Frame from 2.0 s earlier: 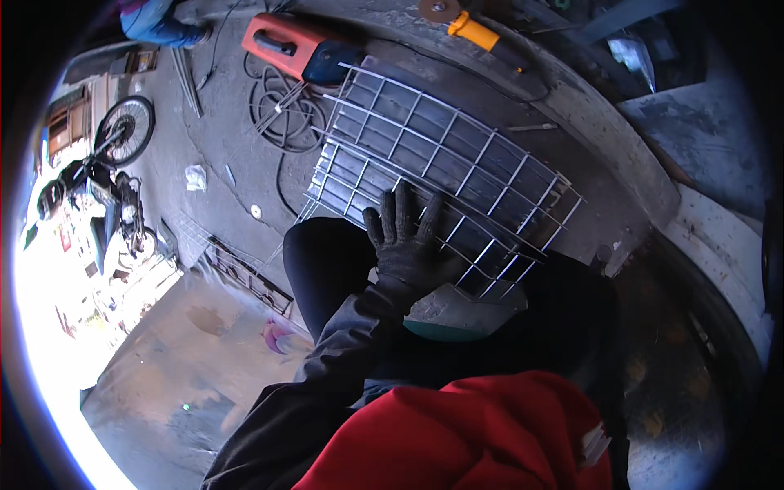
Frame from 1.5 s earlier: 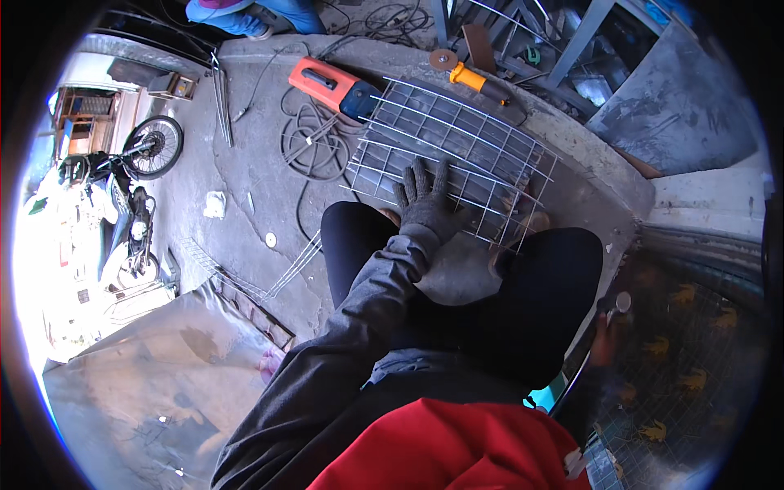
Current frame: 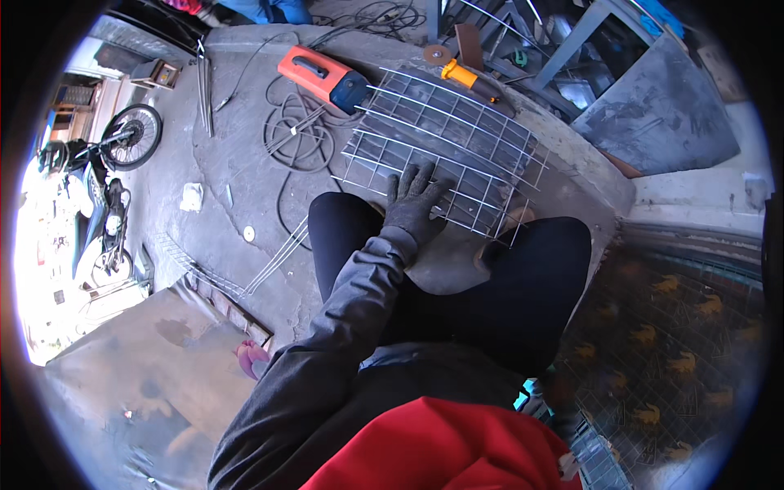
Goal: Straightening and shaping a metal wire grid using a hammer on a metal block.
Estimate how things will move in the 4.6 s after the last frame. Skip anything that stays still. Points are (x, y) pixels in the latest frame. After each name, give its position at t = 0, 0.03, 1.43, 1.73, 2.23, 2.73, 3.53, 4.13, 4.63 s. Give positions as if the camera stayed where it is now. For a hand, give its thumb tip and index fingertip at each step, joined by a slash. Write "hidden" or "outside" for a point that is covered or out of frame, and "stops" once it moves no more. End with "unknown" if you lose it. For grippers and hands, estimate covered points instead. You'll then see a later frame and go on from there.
wire grid strip: (424, 184) (425, 185) (427, 182) (440, 165) (464, 132) (456, 132) (429, 183) (429, 185) (431, 209)
wire grid strip: (453, 122) (453, 122) (614, 250) (596, 270) (560, 215) stops
left hand: (440, 220)/(451, 183) (440, 221)/(451, 184) (432, 209)/(448, 177) (431, 170)/(440, 151) (438, 121)/(442, 106) (454, 137)/(449, 104) (444, 213)/(444, 165) (427, 208)/(430, 170) (441, 243)/(438, 203)
right hand: (552, 371)/(553, 365) (559, 366)/(560, 360) (600, 253)/(596, 256) (565, 290)/(564, 290) (565, 300)/(568, 296) (533, 369)/(527, 376) (513, 381)/(513, 385) (516, 388)/(516, 392) (595, 350)/(591, 344)

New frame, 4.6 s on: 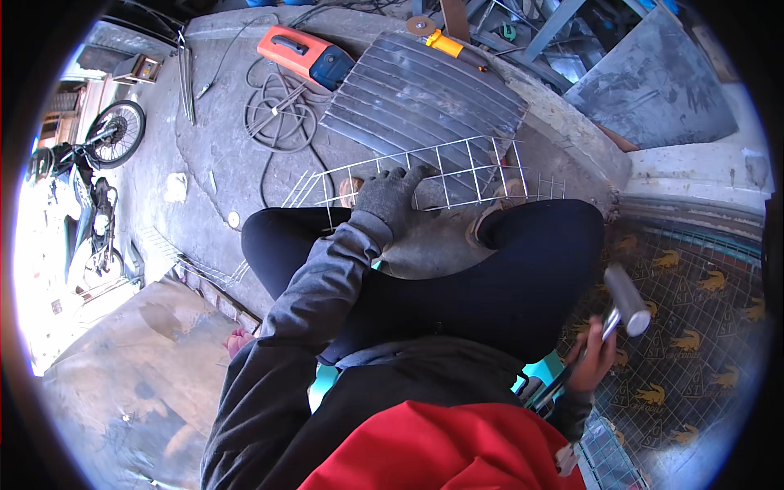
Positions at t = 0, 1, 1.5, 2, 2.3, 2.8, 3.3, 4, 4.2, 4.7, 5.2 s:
wire grid strip: (416, 178) (456, 179) (454, 173) (413, 155) (369, 172) (313, 78) (334, 83) (297, 139) (288, 113) (377, 124) (398, 133)
steel hammer: (612, 321) (541, 235) (539, 232) (548, 233) (556, 233) (552, 217) (529, 151) (491, 104) (518, 108) (542, 156) (542, 166)
ribbed gray metal block: (426, 110) (426, 110) (426, 110) (426, 110) (426, 110) (426, 110) (429, 112) (396, 113) stops
left hand: (428, 214)/(424, 171) (478, 234)/(448, 211) (480, 207)/(450, 186) (431, 157)/(453, 172) (358, 145)/(376, 161) (320, 77)/(317, 85) (348, 81)/(338, 94) (301, 124)/(310, 140) (287, 106)/(282, 109) (391, 130)/(385, 120) (435, 128)/(417, 92)
right hand: (599, 326)/(594, 320) (535, 250)/(526, 246) (531, 246)/(523, 240) (541, 249)/(532, 244) (547, 246)/(538, 240) (538, 227)/(535, 227) (515, 151)/(513, 159) (479, 103)/(480, 112) (507, 104)/(502, 103) (532, 169)/(525, 163) (534, 186)/(526, 175)

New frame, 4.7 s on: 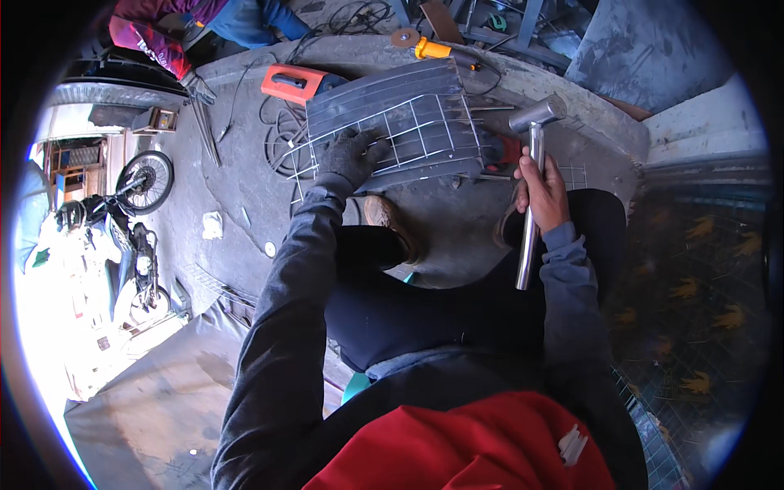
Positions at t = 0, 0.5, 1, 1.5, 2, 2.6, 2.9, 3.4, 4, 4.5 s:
wire grid strip: (374, 143) (395, 148) (394, 147) (394, 146) stops
steel hammer: (537, 141) (537, 152) (551, 123) (504, 165) (496, 152) (496, 157) (529, 139) (526, 126) (503, 145) (516, 136)
left hand: (387, 147)/(381, 137) (428, 136)/(404, 104) (436, 125)/(419, 100) (436, 125)/(421, 101) (439, 125)/(424, 99) (436, 119)/(419, 95) unknown
right hand: (528, 157)/(523, 152) (531, 174)/(525, 164) (554, 146)/(543, 127) (512, 180)/(508, 192) (498, 170)/(505, 179) (496, 175)/(507, 185) (523, 165)/(521, 153) (520, 151)/(520, 151) (496, 162)/(505, 153) (515, 159)/(520, 161)

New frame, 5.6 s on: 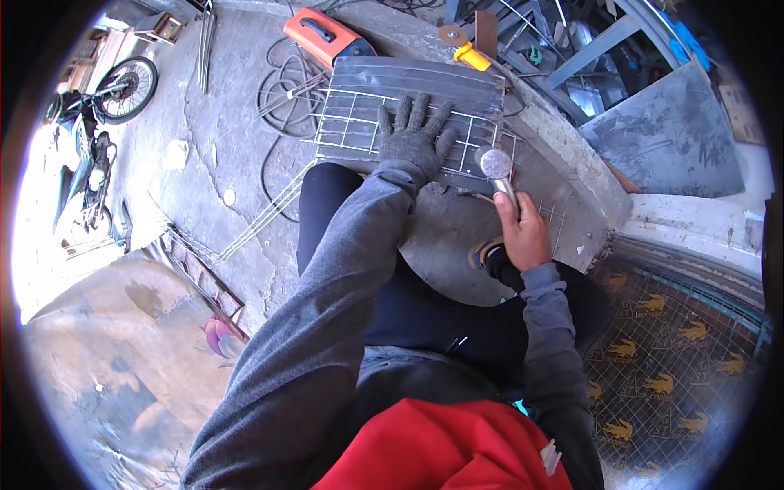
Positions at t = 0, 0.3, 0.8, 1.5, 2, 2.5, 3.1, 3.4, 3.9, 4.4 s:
wire grid strip: hidden hidden (419, 133) (417, 135) (415, 136) (421, 143) (415, 143) (402, 148) (409, 158) (413, 157)
steel hammer: (502, 181) (564, 156) (539, 138) (509, 152) (499, 166) (495, 176) (502, 190) (510, 183) (512, 158) (531, 150)
right hand: (499, 195)/(508, 205) (548, 180)/(540, 178) (525, 167)/(527, 173) (506, 167)/(515, 179) (495, 183)/(507, 189) (492, 190)/(498, 194) (493, 216)/(494, 236) (504, 216)/(503, 236) (518, 176)/(516, 191) (527, 178)/(524, 193)

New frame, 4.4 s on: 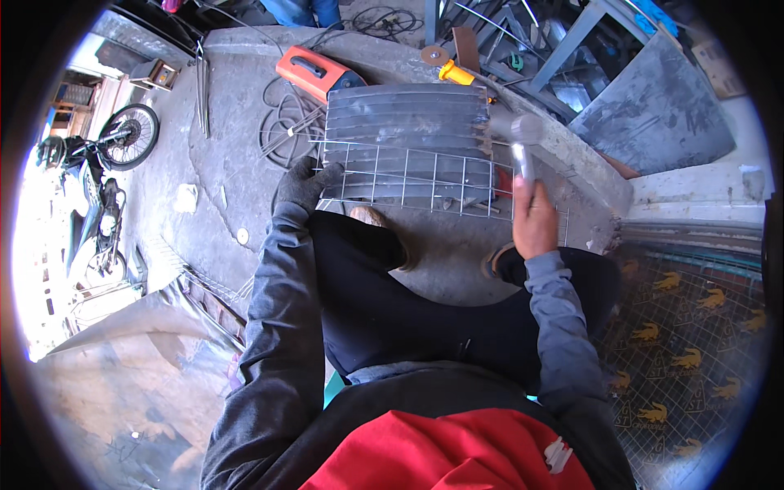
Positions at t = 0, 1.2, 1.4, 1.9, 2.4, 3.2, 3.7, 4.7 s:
wire grid strip: (414, 176) (416, 180) (415, 180) (411, 182) (410, 182) (411, 187) (410, 184) (454, 195)
steel hammer: (521, 151) (515, 153) (507, 173) (516, 164) (501, 168) (505, 157) (500, 168) (500, 172)
left hand: (337, 169)/(323, 174) (340, 169)/(330, 175) (341, 169)/(330, 175) (330, 173)/(320, 180) (331, 173)/(322, 179) (333, 175)/(323, 180) (329, 168)/(315, 167) (437, 231)/(450, 190)
right hand: (520, 177)/(522, 194) (519, 189)/(521, 202) (515, 194)/(519, 205) (514, 192)/(519, 204) (507, 188)/(514, 196) (513, 192)/(516, 201) (503, 195)/(513, 208) (503, 196)/(509, 208)

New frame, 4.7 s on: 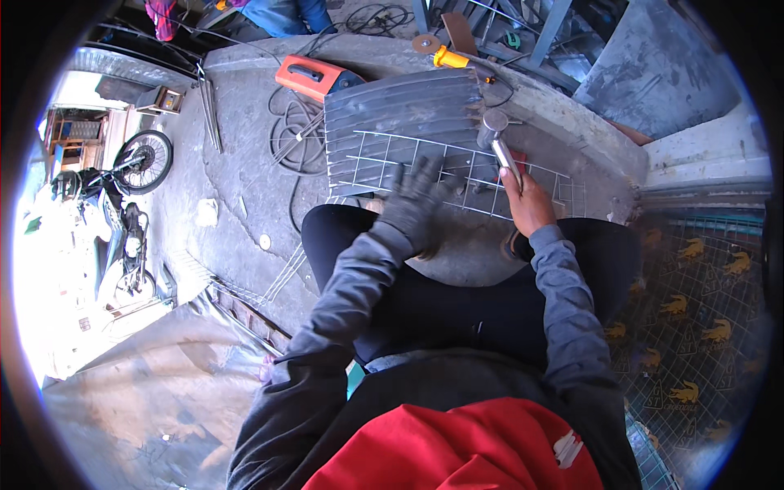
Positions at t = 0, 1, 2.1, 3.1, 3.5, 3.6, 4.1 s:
wire grid strip: (456, 175) (426, 147) (421, 160) stops
steel hammer: (500, 147) (654, 202) (578, 209) (467, 133) (484, 129) (484, 130) (491, 144)
left hand: (443, 213)/(450, 171) (425, 127)/(425, 116) (433, 153)/(420, 121) (431, 139)/(413, 112) (388, 133)/(366, 114) (336, 145)/(314, 144) (329, 166)/(326, 169)
right hand: (505, 171)/(515, 184) (657, 232)/(627, 247) (583, 235)/(576, 258) (474, 154)/(487, 161) (488, 152)/(499, 158) (487, 154)/(500, 162) (493, 166)/(498, 180)

